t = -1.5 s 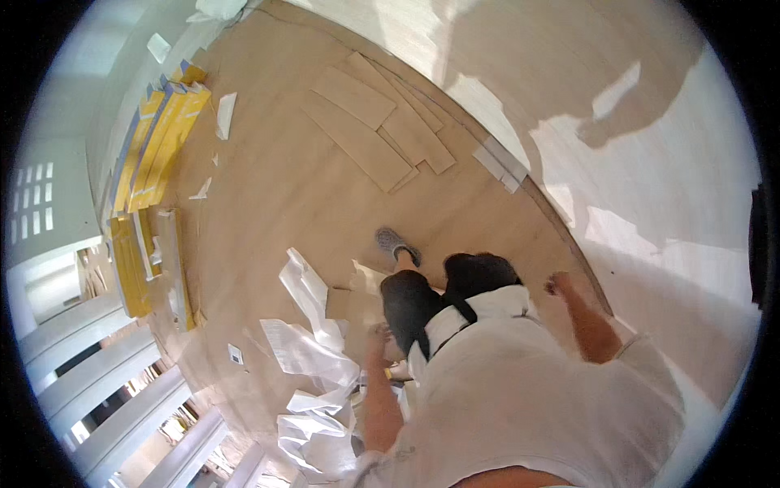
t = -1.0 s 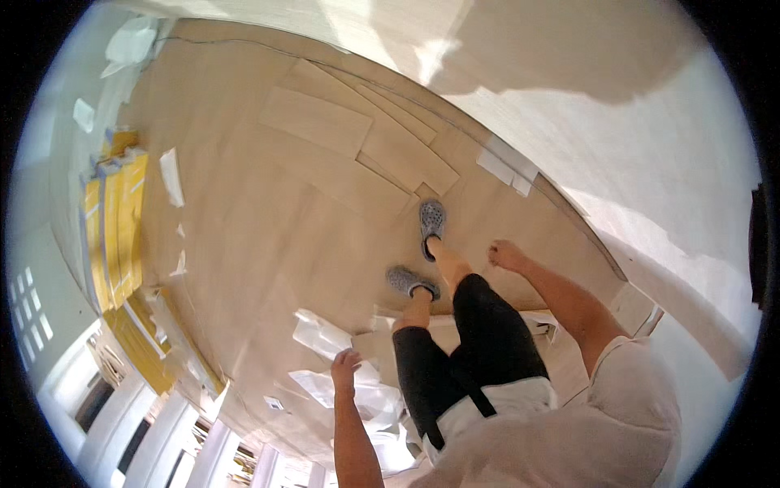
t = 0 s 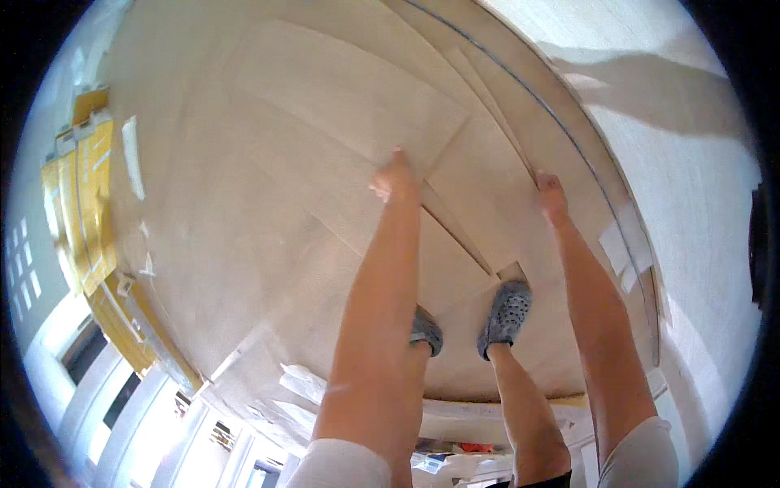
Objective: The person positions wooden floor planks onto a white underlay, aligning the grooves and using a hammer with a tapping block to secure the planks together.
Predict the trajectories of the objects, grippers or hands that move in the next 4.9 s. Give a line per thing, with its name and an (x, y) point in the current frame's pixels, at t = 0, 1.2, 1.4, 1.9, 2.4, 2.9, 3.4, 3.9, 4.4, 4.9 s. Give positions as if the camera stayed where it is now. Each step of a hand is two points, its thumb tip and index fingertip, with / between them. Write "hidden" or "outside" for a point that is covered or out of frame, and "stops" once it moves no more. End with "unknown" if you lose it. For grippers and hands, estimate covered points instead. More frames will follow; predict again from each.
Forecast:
short wooden floor plank: (353, 98) (466, 173) (398, 204) (388, 216) (397, 219) (364, 283) outside outside hidden outside
stack of long wooden floor planks: (445, 165) (445, 165) (445, 165) (445, 165) (356, 165) (319, 213) (235, 450) outside outside outside
wooden floor plank offcut: (353, 201) (267, 251) (269, 240) (265, 227) stops
left hand: (399, 144)/(381, 171) (276, 309)/(286, 306) (277, 302)/(286, 300) (387, 263)/(374, 266) (412, 269)/(390, 267) (379, 311)/(380, 299) (305, 437)/(303, 422) outside outside outside
right hand: (531, 172)/(536, 175) (560, 224)/(561, 222) (499, 225)/(500, 225) (496, 271)/(504, 257) (480, 276)/(490, 276) (472, 329)/(479, 331) (436, 459)/(435, 446) (401, 482)/(398, 447) unknown

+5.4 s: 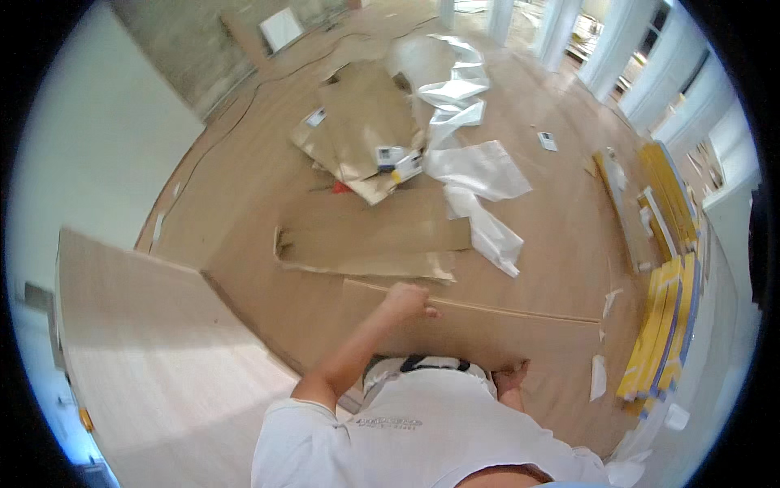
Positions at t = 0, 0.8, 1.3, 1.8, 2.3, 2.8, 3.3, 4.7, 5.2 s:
short wooden floor plank: (433, 329) (294, 241) (246, 207) (202, 181) (176, 179) (145, 194) (119, 224) (91, 344) (91, 389)
stack of long wooden floor planks: (481, 335) (346, 235) (296, 199) (252, 179) (205, 166) (156, 181) (125, 212) (97, 334) (98, 382)
left hand: (439, 314)/(421, 301) (273, 224)/(257, 232) (221, 187)/(212, 203) (184, 159)/(181, 168) (154, 154)/(152, 164) (126, 186)/(128, 199) (103, 222)/(105, 232) (82, 347)/(85, 354) (86, 393)/(90, 398)
right hand: (534, 355)/(515, 340) (398, 207)/(383, 215) (326, 154)/(316, 166) (271, 148)/(268, 158) (228, 129)/(229, 141) (163, 147)/(165, 160) (129, 183)/(133, 193) (89, 315)/(94, 321) (86, 367)/(92, 371)

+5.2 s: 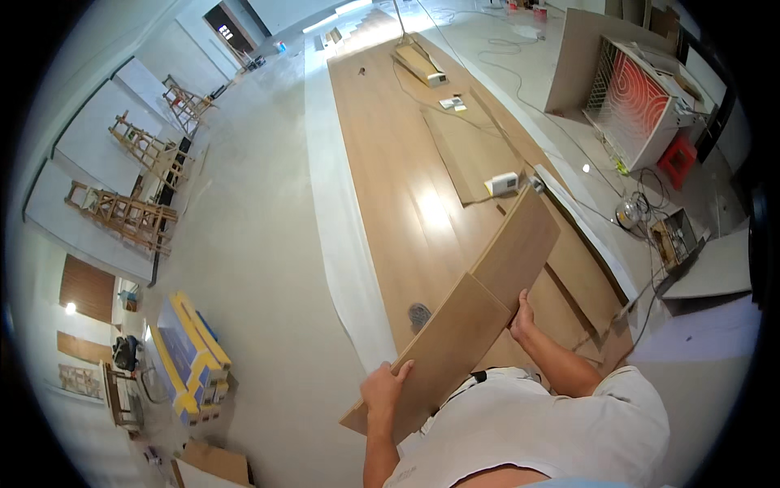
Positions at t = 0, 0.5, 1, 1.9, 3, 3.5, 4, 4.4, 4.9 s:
short wooden floor plank: (433, 351) (382, 221) (352, 132) (341, 66) (340, 35) (340, 22) (349, 13) (354, 10) (357, 4)
stack of long wooden floor planks: (469, 311) (418, 210) (376, 116) (360, 58) (351, 30) (350, 18) (356, 10) (361, 7) (364, 1)
left hand: (412, 362)/(390, 376) (370, 196)/(350, 208) (332, 117)/(319, 131) (339, 49)/(332, 56) (336, 23)/(330, 27) (335, 14)/(329, 17) (344, 6)/(340, 9) (349, 0)/(346, 3) outside
right hand: (526, 290)/(509, 295) (487, 222)/(473, 224) (424, 118)/(416, 126) (395, 61)/(389, 62) (374, 34)/(370, 36) (370, 20)/(366, 24) (371, 13)/(368, 15) (379, 13)/(375, 15) (381, 4)/(379, 5)

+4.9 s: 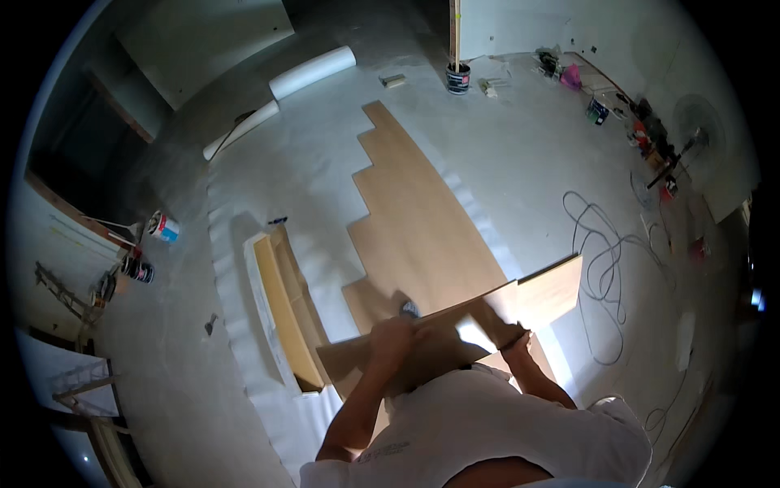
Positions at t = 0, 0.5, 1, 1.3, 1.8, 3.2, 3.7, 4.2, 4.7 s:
short wooden floor plank: (433, 339) (418, 195) (392, 86) (335, 32) (328, 42) (361, 62) (357, 89) (343, 117) (340, 121)
stack of long wooden floor planks: (469, 326) (437, 165) (405, 51) (334, 7) (307, 27) (347, 58) (353, 88) (347, 123) (342, 122)
left hand: (430, 332)/(405, 331) (421, 183)/(399, 185) (357, 95)/(343, 110) (315, 64)/(323, 69) (293, 50)/(298, 55) (359, 60)/(356, 68) (366, 92)/(365, 95) (353, 123)/(350, 125) (351, 130)/(353, 133)

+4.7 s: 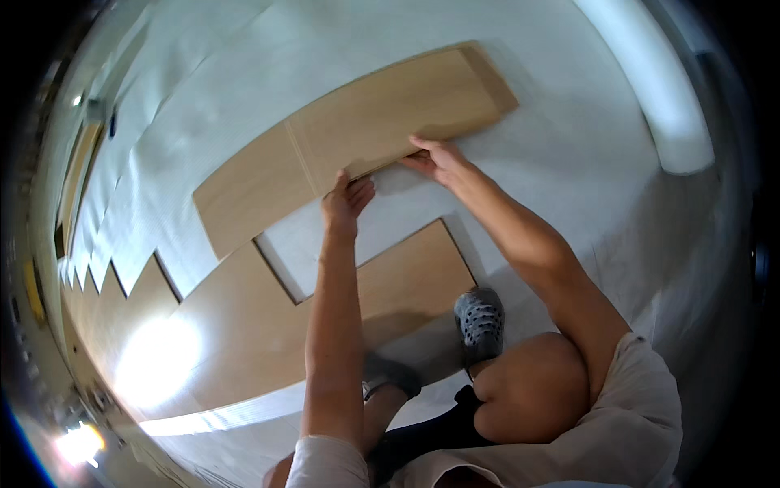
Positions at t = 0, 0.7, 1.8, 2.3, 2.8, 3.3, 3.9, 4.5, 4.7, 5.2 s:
short wooden floor plank: (396, 113) (522, 201) (523, 199) (508, 199) (515, 215) (526, 216) (527, 215) (530, 219) (530, 219) (523, 218)
left hand: (341, 171)/(354, 174) (448, 277)/(462, 258) (450, 271)/(461, 254) (444, 273)/(455, 258) (443, 221)/(434, 206) (447, 222)/(436, 210) (459, 234)/(435, 211) stops
right hand: (412, 135)/(410, 132) (558, 218)/(546, 213) (552, 224)/(541, 222) (571, 195)/(571, 196) (588, 174)/(591, 174) (604, 185)/(607, 186) (607, 180)/(608, 174) (617, 181)/(618, 177) (614, 183)/(615, 178) (605, 181)/(605, 177)

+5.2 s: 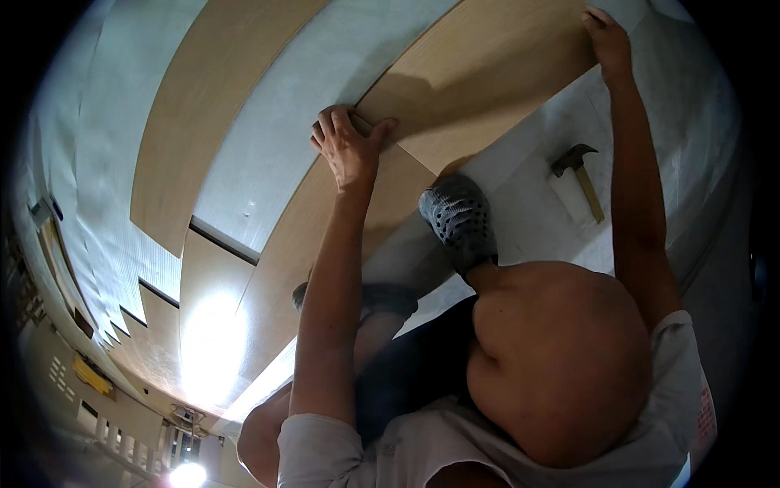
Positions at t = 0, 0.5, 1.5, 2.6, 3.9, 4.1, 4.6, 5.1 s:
short wooden floor plank: (475, 79) (473, 79) (460, 78) (472, 68) stops
claw hammer with yellow handle: (581, 174) (581, 174) hidden (593, 165) hidden hidden hidden outside
left hand: (392, 123)/(350, 108) (377, 113)/(349, 113) (353, 115)/(348, 120) (394, 98)/(393, 75) (442, 20)/(426, 8) (448, 22)/(431, 12) (443, 24)/(425, 11) (462, 30)/(461, 10)
right hand: (584, 17)/(584, 13) (582, 16)/(584, 9) (564, 18)/(564, 8) (564, 192)/(578, 176) (589, 14)/(593, 13) (591, 24)/(593, 22) (583, 16)/(586, 11) (585, 19)/(585, 8)

